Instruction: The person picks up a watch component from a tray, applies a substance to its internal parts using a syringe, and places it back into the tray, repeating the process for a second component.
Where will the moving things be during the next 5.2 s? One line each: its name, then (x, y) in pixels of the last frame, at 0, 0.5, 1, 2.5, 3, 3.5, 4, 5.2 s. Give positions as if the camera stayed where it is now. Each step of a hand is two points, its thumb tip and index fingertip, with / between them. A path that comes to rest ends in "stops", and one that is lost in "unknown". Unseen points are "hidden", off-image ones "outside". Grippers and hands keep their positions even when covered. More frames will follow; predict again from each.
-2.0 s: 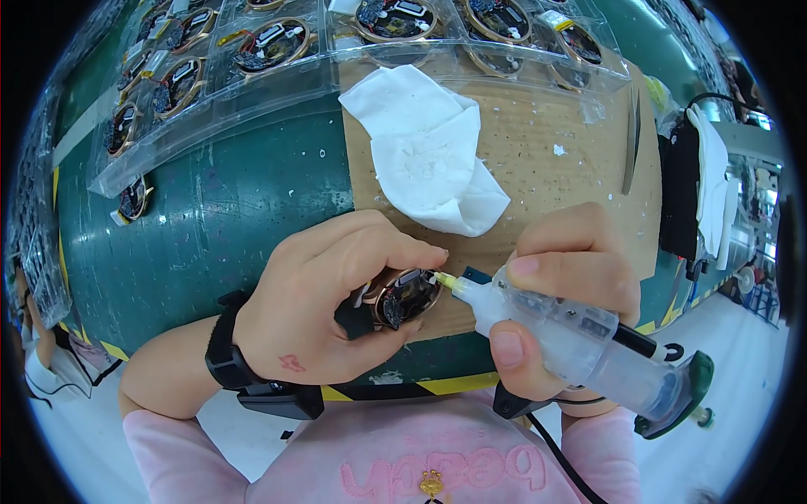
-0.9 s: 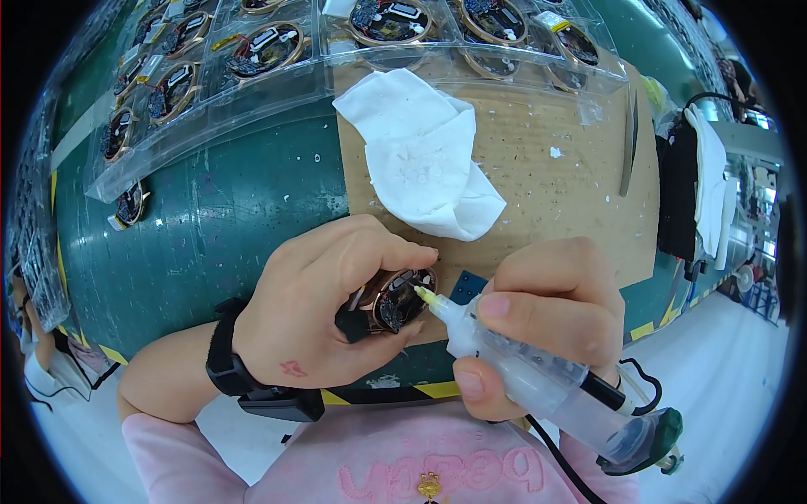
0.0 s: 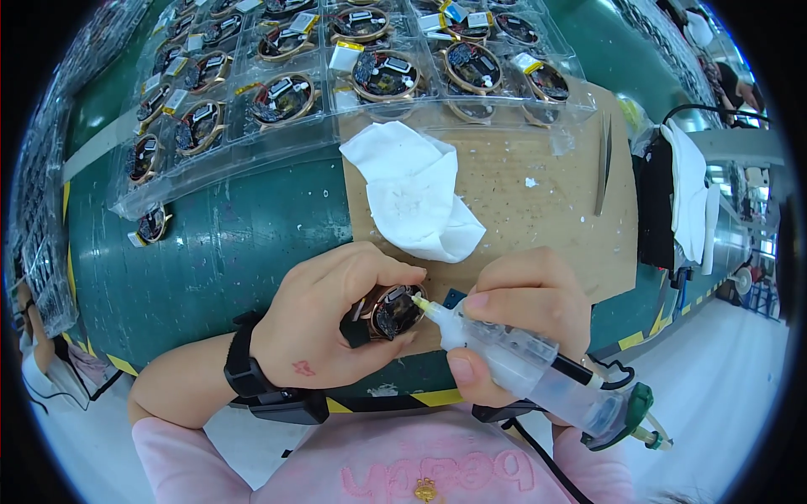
glue syringe with green cap: (530, 369) (521, 377) (578, 282) (522, 262) (521, 260) (520, 260) (518, 257) (572, 254)
rose-gold watch case: (395, 311) (392, 312) (388, 313) outside outside outside outside hidden
rose-gold watch case: (473, 67) (473, 67) (473, 67) (473, 67) (473, 67) (507, 66) outside (391, 298)
left hand: (400, 331)/(418, 277) (403, 331)/(416, 275) (396, 323)/(388, 252) outside (417, 3)/outside (455, 74)/(468, 59) (362, 5)/outside (411, 329)/(393, 252)
right hand: (446, 345)/(472, 303) (435, 345)/(452, 313) (491, 260)/(520, 221) (455, 242)/(476, 205) (451, 239)/(471, 203) (451, 239)/(472, 203) (447, 239)/(469, 202) (493, 236)/(507, 200)

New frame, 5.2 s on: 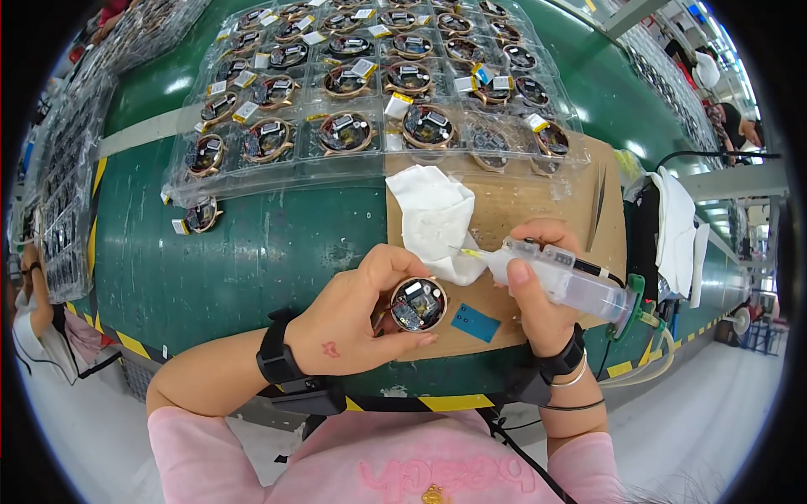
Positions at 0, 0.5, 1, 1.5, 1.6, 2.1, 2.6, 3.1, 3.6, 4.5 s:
glue syringe with green cap: (561, 280) (561, 288) (541, 350) (516, 382) (514, 381) (509, 385) (510, 387) (510, 386) (514, 385) (531, 370)
rose-gold watch case: (417, 304) (417, 314) (415, 318) (415, 318) (415, 319) (413, 319) (413, 320) (412, 320) (412, 321) (412, 327)
left hand: (426, 338)/(419, 271) (424, 352)/(416, 284) (430, 354)/(416, 290) (424, 351)/(419, 290) (422, 352)/(418, 292) (419, 352)/(419, 291) (418, 353)/(417, 291) (418, 354)/(417, 290) (419, 359)/(413, 291) (417, 371)/(421, 294)
right hand: (499, 263)/(512, 236) (496, 274)/(513, 240) (474, 352)/(497, 308) (438, 377)/(459, 334) (435, 375)/(455, 334) (434, 373)/(453, 336) (434, 373)/(454, 337) (436, 375)/(457, 339) (439, 379)/(461, 338) (462, 366)/(482, 335)

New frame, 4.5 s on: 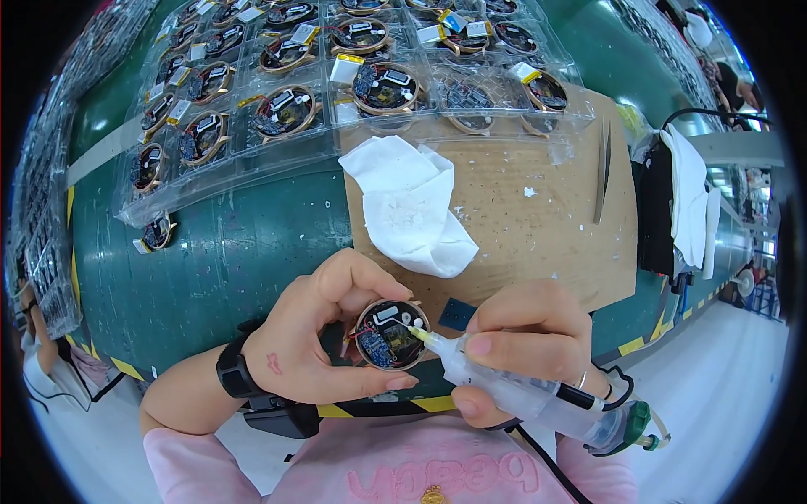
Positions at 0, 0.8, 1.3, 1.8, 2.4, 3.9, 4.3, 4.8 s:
glue syringe with green cap: (532, 391) (541, 387) (537, 387) (539, 387) (539, 390) (546, 326) (545, 329) (547, 333)
left hand: (401, 382)/(397, 294) (398, 381)/(399, 292) (398, 378)/(405, 298) (400, 378)/(407, 298) (399, 378)/(404, 297) (396, 361)/(423, 311) (397, 360)/(421, 310) unknown
right hand: (449, 382)/(469, 354) (455, 385)/(483, 342) (452, 384)/(480, 343) (449, 400)/(486, 338) (451, 398)/(486, 342) (467, 337)/(474, 291) (466, 373)/(480, 287) (468, 372)/(485, 285)

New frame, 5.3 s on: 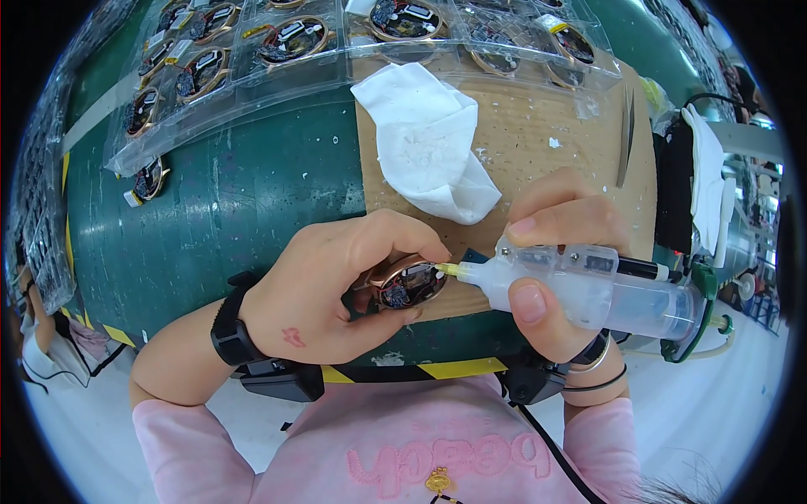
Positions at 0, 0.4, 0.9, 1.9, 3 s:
glue syringe with green cap: (589, 292) (588, 302) (578, 321) (547, 353) (542, 350)
left hand: (405, 316)/(433, 255) (402, 312)/(432, 253) (404, 312)/(430, 247) (410, 308)/(422, 242) (411, 306)/(421, 234)
right hand: (493, 333)/(517, 235) (493, 333)/(521, 238) (483, 338)/(526, 250) (451, 359)/(493, 273) (445, 356)/(483, 280)

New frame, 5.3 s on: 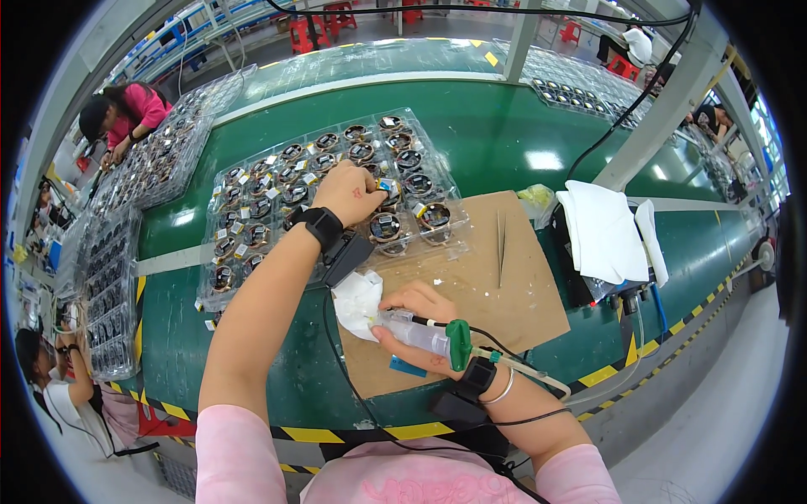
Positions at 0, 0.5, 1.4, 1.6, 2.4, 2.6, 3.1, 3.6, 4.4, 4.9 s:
glue syringe with green cap: (420, 334) (427, 329) (443, 316) (447, 320) (442, 330) (439, 327) (454, 321) (449, 320) (458, 313) (417, 373)
rose-gold watch case: (387, 192) (379, 194) (359, 200) (350, 271) (341, 345) (341, 346) (350, 334) (359, 339) (359, 349) (364, 359)
left hand: (377, 194)/(370, 192) (378, 191)/(384, 187) (346, 196)/(355, 187) (340, 265)/(348, 251) (338, 341)/(350, 316) (338, 341)/(352, 316) (342, 326)/(358, 316) (349, 330)/(358, 324) (364, 376)/(359, 330) (371, 381)/(362, 342)
right hand: (380, 328)/(386, 310) (386, 328)/(391, 308) (398, 317)/(403, 299) (400, 319)/(406, 301) (396, 330)/(400, 305) (395, 327)/(399, 303) (410, 323)/(415, 301) (405, 321)/(410, 299) (408, 315)/(418, 292) (381, 379)/(383, 345)

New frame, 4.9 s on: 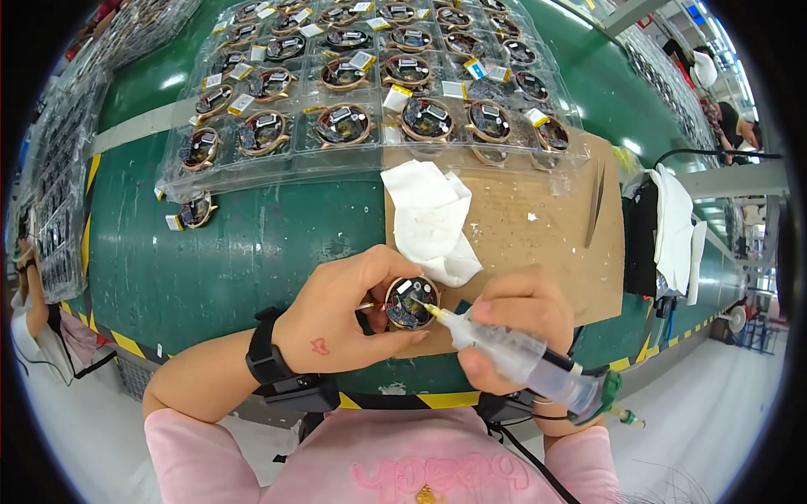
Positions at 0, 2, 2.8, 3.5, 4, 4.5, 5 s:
glue syringe with green cap: (527, 360) (493, 389) (500, 385) (505, 379) (528, 361) (533, 360) (536, 357)
rose-gold watch case: (411, 302) (409, 306) (409, 307) (410, 307) (413, 317) stops
left hand: (418, 336)/(416, 278) (411, 338)/(412, 281) (413, 343)/(410, 283) (416, 343)/(414, 280) (411, 361)/(423, 287) stops
right hand: (458, 353)/(481, 307) (423, 365)/(437, 335) (427, 365)/(442, 327) (431, 369)/(449, 326) (455, 359)/(477, 316) (463, 360)/(488, 314) (467, 356)/(491, 309)

